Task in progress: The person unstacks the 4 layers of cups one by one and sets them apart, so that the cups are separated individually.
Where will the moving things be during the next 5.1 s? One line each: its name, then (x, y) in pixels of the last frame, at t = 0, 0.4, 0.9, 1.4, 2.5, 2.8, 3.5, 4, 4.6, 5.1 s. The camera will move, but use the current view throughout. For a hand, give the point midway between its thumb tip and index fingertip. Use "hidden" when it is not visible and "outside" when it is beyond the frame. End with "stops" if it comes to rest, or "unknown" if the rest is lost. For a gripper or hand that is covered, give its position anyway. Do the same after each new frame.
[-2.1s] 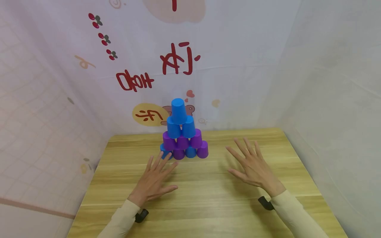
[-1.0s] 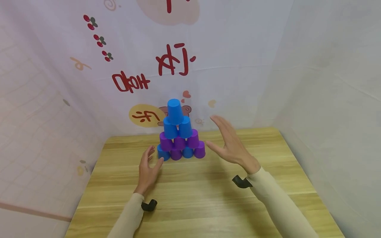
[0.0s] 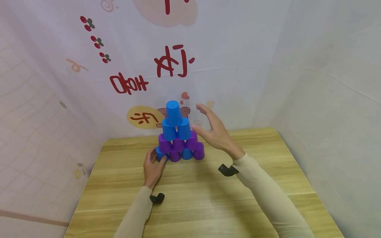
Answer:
blue plastic cup: (174, 113) (174, 113) (174, 113) (173, 113) (193, 110) (211, 113) (228, 139) (227, 147) stops
right hand: (194, 115) (185, 111) (175, 107) (171, 107) (196, 104) (214, 108) (231, 135) (230, 144) (230, 147) (229, 147)

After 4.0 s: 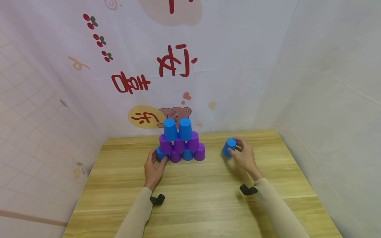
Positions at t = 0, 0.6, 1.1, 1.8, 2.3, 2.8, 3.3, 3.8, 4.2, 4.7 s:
right hand: (231, 145) (232, 148) (230, 148) (229, 147) (231, 140) (219, 130) (202, 128) (192, 126) (186, 125) (184, 123)

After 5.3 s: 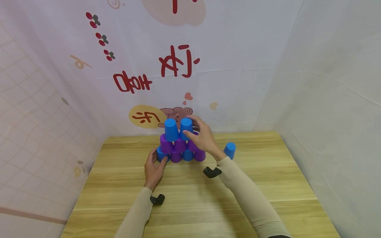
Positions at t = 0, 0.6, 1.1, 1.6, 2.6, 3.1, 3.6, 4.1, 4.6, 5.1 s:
blue plastic cup: (186, 128) (190, 127) (202, 129) (216, 133) (241, 136) (248, 139) (248, 142) (245, 145) (242, 150) (241, 151)
right hand: (185, 124) (190, 124) (202, 125) (217, 129) (244, 133) (251, 136) (250, 140) (248, 142) (245, 147) (244, 149)

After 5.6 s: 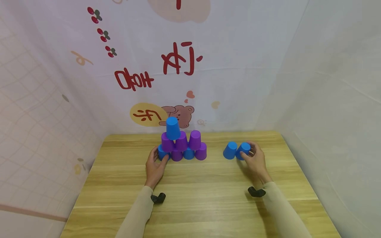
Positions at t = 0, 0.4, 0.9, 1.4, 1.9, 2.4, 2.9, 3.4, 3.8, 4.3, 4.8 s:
right hand: (245, 148) (245, 148) (246, 144) (250, 136) (239, 130) (222, 127) (205, 126) (189, 127) (180, 126) (174, 123) (171, 123)

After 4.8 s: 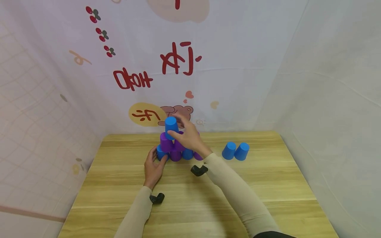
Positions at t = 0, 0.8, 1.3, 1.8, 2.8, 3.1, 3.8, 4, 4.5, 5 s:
blue plastic cup: (171, 127) (172, 128) (179, 127) (190, 128) (223, 129) (235, 130) (252, 131) (256, 132) (260, 132) (262, 138)
right hand: (169, 123) (170, 124) (177, 125) (190, 125) (224, 127) (236, 128) (255, 129) (258, 130) (263, 130) (266, 135)

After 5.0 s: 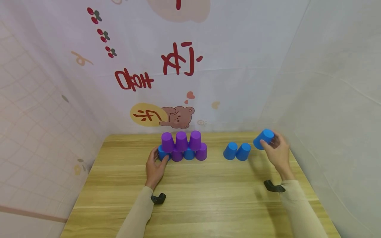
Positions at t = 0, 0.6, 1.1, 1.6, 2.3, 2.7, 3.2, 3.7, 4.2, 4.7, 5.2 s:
blue plastic cup: (264, 139) (260, 147) (257, 151) stops
right hand: (267, 136) (263, 145) (260, 149) (260, 151) (258, 150) (262, 147) (262, 138) (242, 133) (214, 136) (200, 138) (194, 138)

